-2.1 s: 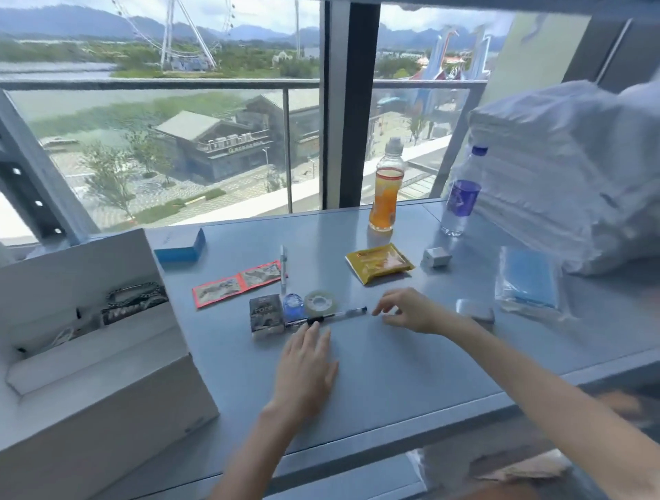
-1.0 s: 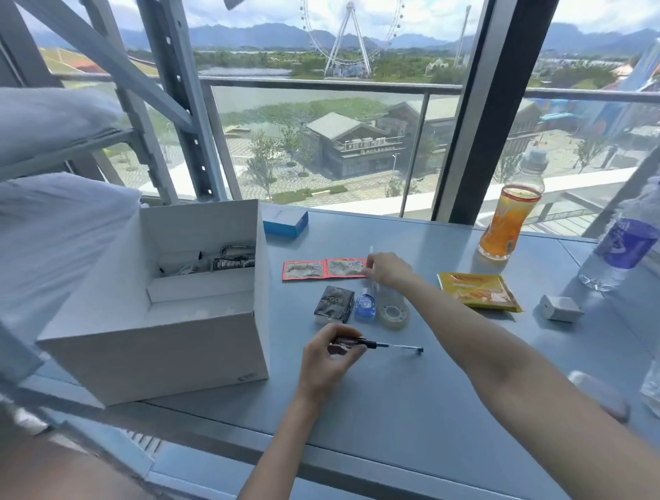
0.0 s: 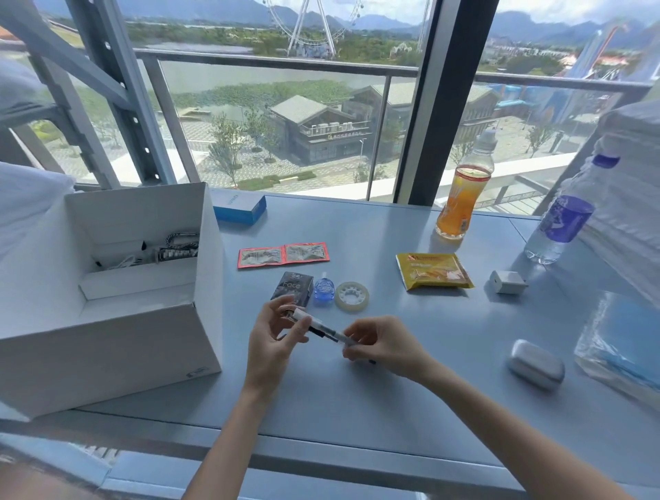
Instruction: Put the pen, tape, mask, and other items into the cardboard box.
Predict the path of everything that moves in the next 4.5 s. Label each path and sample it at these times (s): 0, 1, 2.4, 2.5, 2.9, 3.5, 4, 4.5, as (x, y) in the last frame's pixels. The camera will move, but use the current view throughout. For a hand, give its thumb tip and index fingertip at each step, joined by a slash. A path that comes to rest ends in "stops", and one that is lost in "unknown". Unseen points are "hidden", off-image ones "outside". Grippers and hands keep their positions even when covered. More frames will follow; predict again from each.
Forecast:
black gel pen: (330, 335) (280, 253) (165, 287) (166, 287) (161, 285) (155, 286) stops
white translucent pen: (326, 329) (284, 240) (165, 292) stops
black tissue pack: (292, 289) (292, 289) (292, 289) (292, 289) (292, 289) (292, 289) (289, 306) (286, 310)
left hand: (309, 318)/(299, 302) (151, 279)/(169, 266) (82, 326)/(38, 346) (83, 326)/(36, 347) (83, 326)/(37, 346) (111, 328)/(89, 342) (176, 320)/(147, 332) (182, 317)/(141, 331)
right hand: (345, 355)/(341, 345) (290, 273)/(289, 272) (183, 282)/(186, 261) (183, 278)/(186, 262) (186, 292)/(194, 282) (219, 226)/(226, 230) (286, 316)/(291, 317) (279, 316)/(283, 292)

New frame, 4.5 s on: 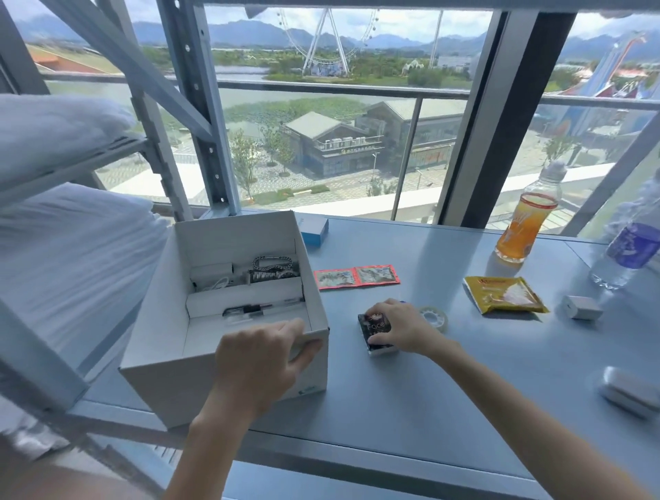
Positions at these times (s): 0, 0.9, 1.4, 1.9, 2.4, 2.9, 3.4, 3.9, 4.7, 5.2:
red-edged twin sachet: (356, 277) (404, 281) (504, 297) (366, 263) (229, 244) (211, 253) (216, 271) stops
white rounded case: (631, 393) (631, 393) (631, 393) (631, 393) (631, 393) (631, 393) (631, 393) (631, 393) (631, 393) (577, 394)
left hand: (319, 341)/(284, 353) (343, 298)/(341, 296) (472, 298)/(472, 293) (339, 267)/(341, 260) (174, 301)/(163, 270) (159, 297)/(170, 264) (152, 296)/(171, 263) (171, 296)/(170, 265) (394, 319)/(386, 290) (491, 397)/(491, 366)
right hand: (368, 337)/(366, 314) (408, 277)/(403, 271) (492, 288)/(481, 280) (382, 250)/(378, 245) (237, 225)/(237, 227) (220, 236)/(221, 240) (222, 254)/(224, 253) (222, 249)/(222, 248) (556, 357)/(556, 339) (557, 400)/(556, 365)

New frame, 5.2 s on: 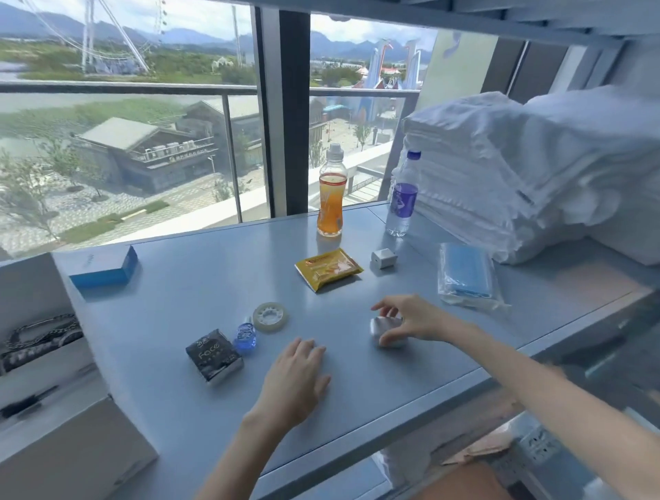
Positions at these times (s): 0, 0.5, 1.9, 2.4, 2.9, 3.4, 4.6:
white rounded case: (387, 331) (369, 342) outside outside outside outside outside
small white charger cube: (384, 259) (384, 259) (384, 259) (384, 259) (384, 259) (384, 259) (173, 273)
left hand: (330, 367)/(326, 337) (312, 363)/(314, 349) outside outside outside (151, 373)/(111, 390) outside
right hand: (378, 342)/(374, 312) (366, 350)/(348, 331) outside outside outside (258, 273)/(254, 271) (181, 296)/(168, 265)

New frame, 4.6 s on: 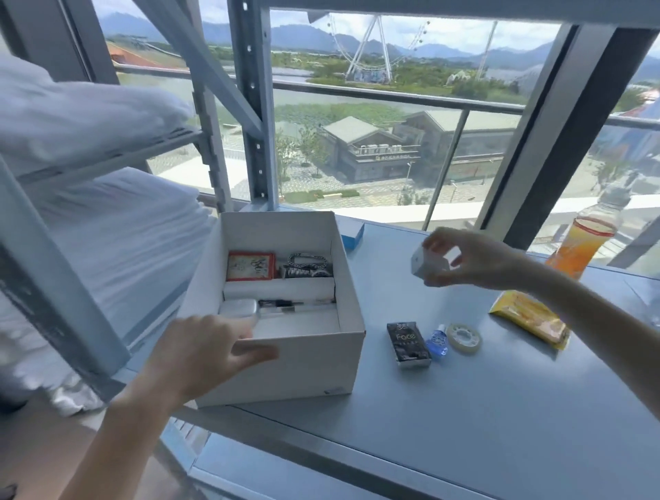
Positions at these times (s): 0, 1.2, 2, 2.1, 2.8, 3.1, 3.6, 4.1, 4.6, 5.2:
small white charger cube: (429, 264) (271, 255) (231, 254) (240, 254) (283, 290) (275, 299) (292, 258) (309, 259) stops
left hand: (270, 359)/(251, 334) (267, 345)/(214, 351) (267, 346)/(213, 354) (268, 347)/(213, 354) (275, 350)/(227, 347) (274, 350)/(224, 348) stops
right hand: (425, 284)/(422, 255) (285, 267)/(287, 247) (239, 262)/(244, 244) (249, 261)/(253, 244) (302, 257)/(282, 250) (267, 311)/(273, 290) (300, 263)/(306, 252) (321, 266)/(307, 250) (290, 324)/(296, 307) (290, 304)/(300, 293)

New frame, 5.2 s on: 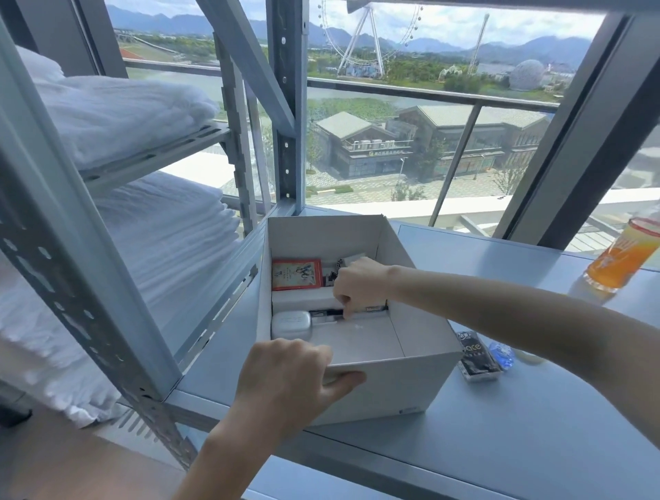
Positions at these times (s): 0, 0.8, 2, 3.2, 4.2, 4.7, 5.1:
black tissue pack: (475, 356) (475, 356) (320, 250) (287, 274) stops
small blue bottle: (500, 355) (500, 355) (500, 355) (500, 355) (483, 290) (327, 273) (313, 275)
left hand: (366, 375)/(303, 374) (473, 354)/(434, 350) (363, 375)/(303, 372) (369, 379)/(322, 367) (433, 365)/(363, 365) (393, 368)/(334, 368) (395, 365)/(341, 367)
right hand: (342, 315)/(353, 303) (515, 357)/(496, 330) (327, 241)/(328, 231) (349, 241)/(344, 240) (487, 307)/(467, 284) (339, 277)/(316, 269) (326, 273)/(311, 256)

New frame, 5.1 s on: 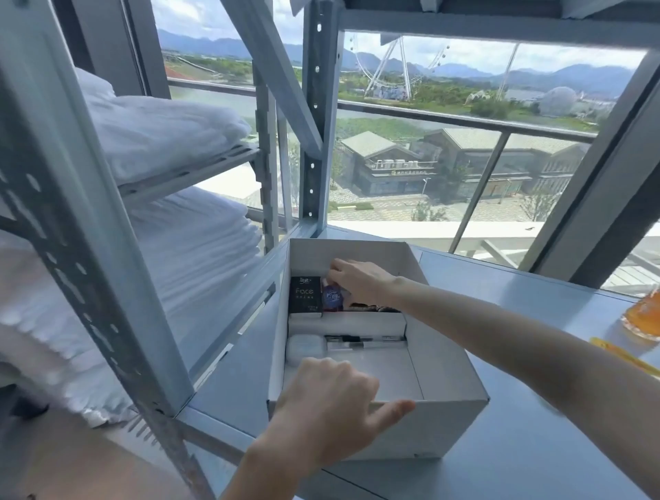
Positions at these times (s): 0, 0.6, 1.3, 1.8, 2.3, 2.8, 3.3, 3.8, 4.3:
roll of clear tape: (560, 401) (560, 401) (552, 394) (387, 281) (342, 294) stops
left hand: (415, 409)/(357, 403) (425, 410)/(366, 404) (497, 403)/(458, 404) (406, 425)/(343, 397) (401, 415)/(341, 400) (402, 414)/(340, 403) (398, 417)/(350, 410) (495, 465)/(497, 430) outside/(614, 446)
right hand: (345, 297)/(331, 278) (382, 295)/(376, 277) (548, 413)/(526, 373) (381, 301)/(365, 262) (346, 304)/(327, 280) (345, 301)/(332, 275) (361, 291)/(350, 258) (578, 387)/(575, 358) outside

